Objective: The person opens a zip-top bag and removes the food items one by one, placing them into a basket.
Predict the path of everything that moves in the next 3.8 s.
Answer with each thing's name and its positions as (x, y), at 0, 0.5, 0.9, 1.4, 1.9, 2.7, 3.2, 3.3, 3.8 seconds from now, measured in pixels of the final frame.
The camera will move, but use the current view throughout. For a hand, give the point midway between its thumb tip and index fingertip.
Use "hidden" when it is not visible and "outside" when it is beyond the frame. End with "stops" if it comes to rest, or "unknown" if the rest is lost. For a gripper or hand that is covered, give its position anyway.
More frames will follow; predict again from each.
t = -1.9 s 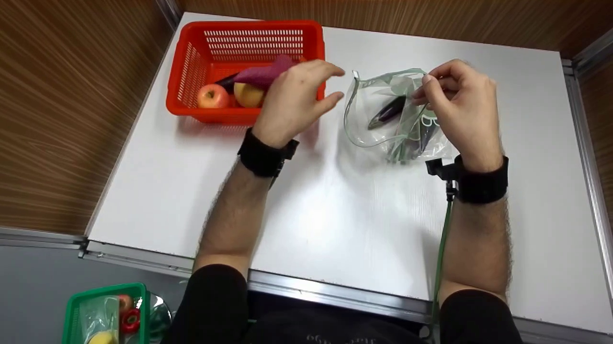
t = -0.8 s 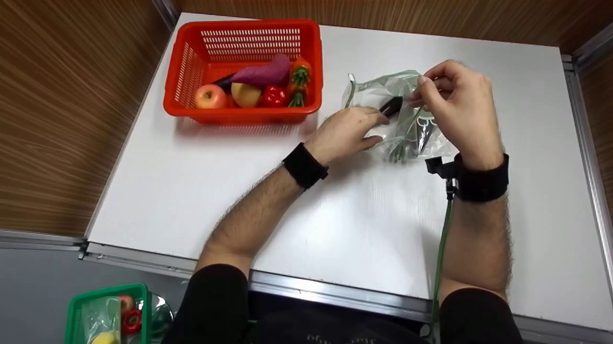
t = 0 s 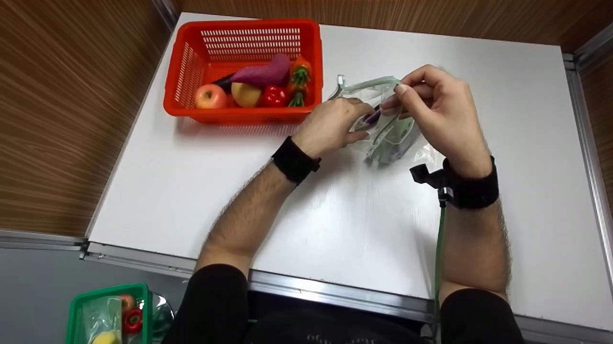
orange carrot with green top: (392, 140) (392, 140) (395, 139) (388, 137) (376, 136) (379, 113) (354, 98) (346, 94) (312, 74)
left hand: (376, 125) (378, 144) (382, 151) (375, 144) (367, 150) (367, 117) (342, 95) (335, 91) (300, 75)
right hand: (402, 90) (404, 92) (401, 94) (404, 93) (401, 95) (418, 84) (422, 81) stops

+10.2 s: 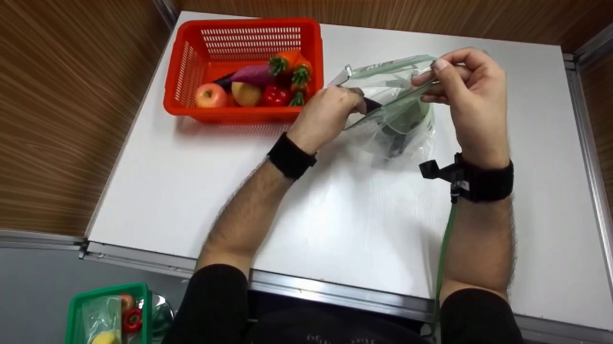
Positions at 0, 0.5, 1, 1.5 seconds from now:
clear zip-top bag with green print: (391, 111) (391, 107) (394, 100) (395, 97)
short dark purple eggplant: (370, 105) (373, 105) (367, 99) (339, 57)
left hand: (366, 109) (365, 103) (360, 85) (314, 46)
right hand: (439, 63) (451, 59) (465, 52) (466, 52)

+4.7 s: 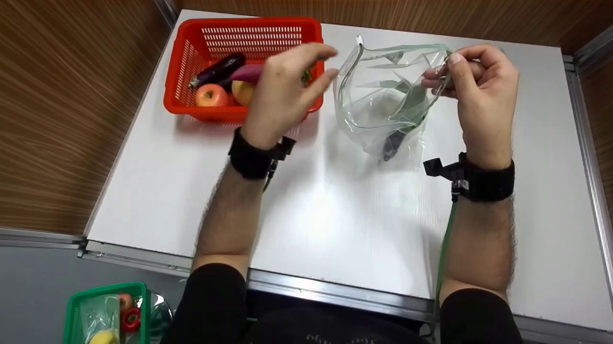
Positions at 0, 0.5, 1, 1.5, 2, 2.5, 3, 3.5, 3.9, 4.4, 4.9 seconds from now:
clear zip-top bag with green print: (389, 99) (390, 108) (386, 122) (385, 125) (383, 126) (382, 129) (380, 132) (381, 133) (383, 130) (391, 112) (402, 96)
long dark purple eggplant: (396, 140) (391, 147) (390, 147) (390, 147) (390, 147) (388, 135) (384, 127) (378, 119) (373, 110) (369, 92) (333, 60)
left hand: (341, 61) (387, 101) (386, 121) (377, 127) (376, 133) (380, 138) (374, 137) (367, 123) (378, 113) (368, 92) (323, 59)
right hand: (453, 58) (439, 69) (434, 90) (425, 99) (424, 112) (412, 121) (412, 124) (420, 99) (397, 99) (415, 86) (441, 69)

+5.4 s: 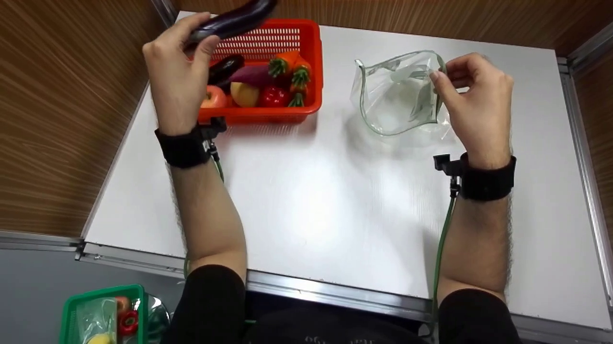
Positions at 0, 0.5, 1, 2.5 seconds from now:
long dark purple eggplant: (230, 23) (213, 49) (225, 63) (237, 59)
left hand: (222, 24) (205, 46) (215, 59) (229, 36)

